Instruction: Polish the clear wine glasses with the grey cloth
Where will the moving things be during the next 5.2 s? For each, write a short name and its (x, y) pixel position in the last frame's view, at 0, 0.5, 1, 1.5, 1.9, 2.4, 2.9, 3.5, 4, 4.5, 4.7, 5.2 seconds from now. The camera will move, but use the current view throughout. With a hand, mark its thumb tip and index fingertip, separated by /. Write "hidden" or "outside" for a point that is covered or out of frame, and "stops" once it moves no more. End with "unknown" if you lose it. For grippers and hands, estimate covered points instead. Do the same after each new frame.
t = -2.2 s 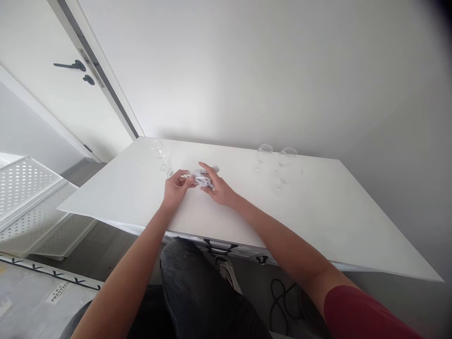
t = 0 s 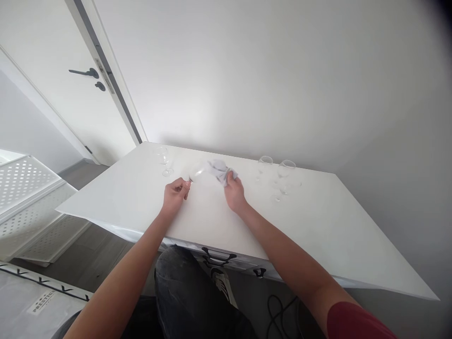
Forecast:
grey cloth: (221, 171) (197, 184) (206, 175) (200, 184) (209, 187) (198, 197) (197, 192) (201, 194) (204, 184) (213, 188) (211, 186) (207, 179)
clear wine glass: (198, 174) (207, 193) (205, 185) (205, 187) (212, 177) (191, 183) (243, 167) (266, 178) stops
clear wine glass: (165, 160) (165, 160) (165, 160) (165, 160) (165, 160) (165, 160) (165, 160) (165, 160) (165, 160) (160, 159) (158, 158) (191, 188)
left hand: (191, 183)/(187, 196) (201, 195)/(187, 203) (197, 189)/(191, 198) (202, 197)/(199, 207) (191, 182)/(199, 176) (190, 184)/(193, 174) (254, 173)/(246, 154) (273, 185)/(268, 170) (258, 181)/(247, 163) (171, 169)/(158, 164) (169, 160)/(161, 158) (198, 196)/(188, 186)
right hand: (231, 169)/(219, 165) (208, 188)/(206, 186) (216, 178)/(212, 175) (201, 200)/(198, 192) (210, 181)/(208, 185) (192, 199)/(199, 201) (199, 192)/(203, 192) (199, 188)/(198, 194) (222, 179)/(222, 173) (218, 178)/(220, 176) (221, 179)/(222, 175) (208, 185)/(209, 176)

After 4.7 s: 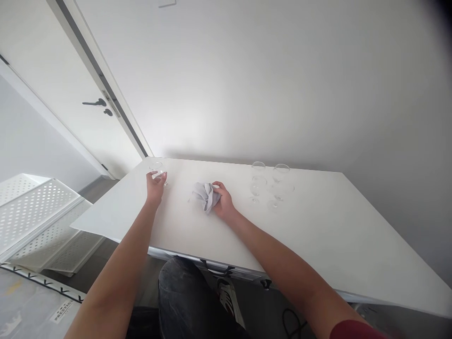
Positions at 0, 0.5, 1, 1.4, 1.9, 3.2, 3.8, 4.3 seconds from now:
grey cloth: (205, 197) (198, 191) (189, 216) (187, 217) (191, 216) (183, 221) (193, 219) (195, 217)
clear wine glass: (157, 172) (187, 200) (184, 219) (183, 218) (185, 220) (177, 221) (189, 217) (189, 214)
left hand: (166, 174)/(159, 172) (193, 207)/(184, 198) (187, 220)/(182, 228) (188, 222)/(183, 223) (189, 220)/(182, 231) (176, 239)/(169, 217) (193, 229)/(181, 223) (183, 219)/(174, 229)
right hand: (214, 189)/(216, 185) (199, 197)/(201, 187) (189, 223)/(179, 203) (192, 211)/(183, 197) (193, 209)/(182, 199) (194, 224)/(181, 212) (189, 216)/(184, 209) (191, 211)/(188, 208)

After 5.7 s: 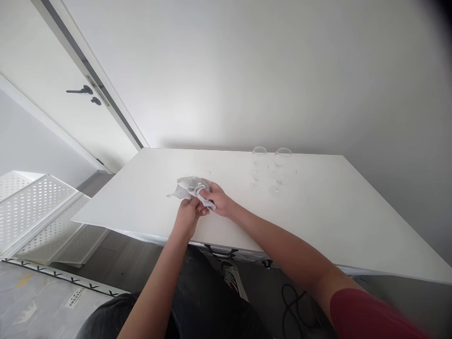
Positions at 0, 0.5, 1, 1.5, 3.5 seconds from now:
grey cloth: (194, 189) (194, 211) (198, 191) (200, 195) hidden
clear wine glass: (194, 189) (191, 187) (175, 183) (201, 189) hidden
left hand: (203, 194)/(199, 204) (191, 182)/(191, 177) (181, 179)/(172, 171) (210, 190)/(193, 176) outside
right hand: (200, 191)/(195, 189) (195, 196)/(193, 200) (201, 183)/(202, 188) (195, 193)/(200, 198) outside

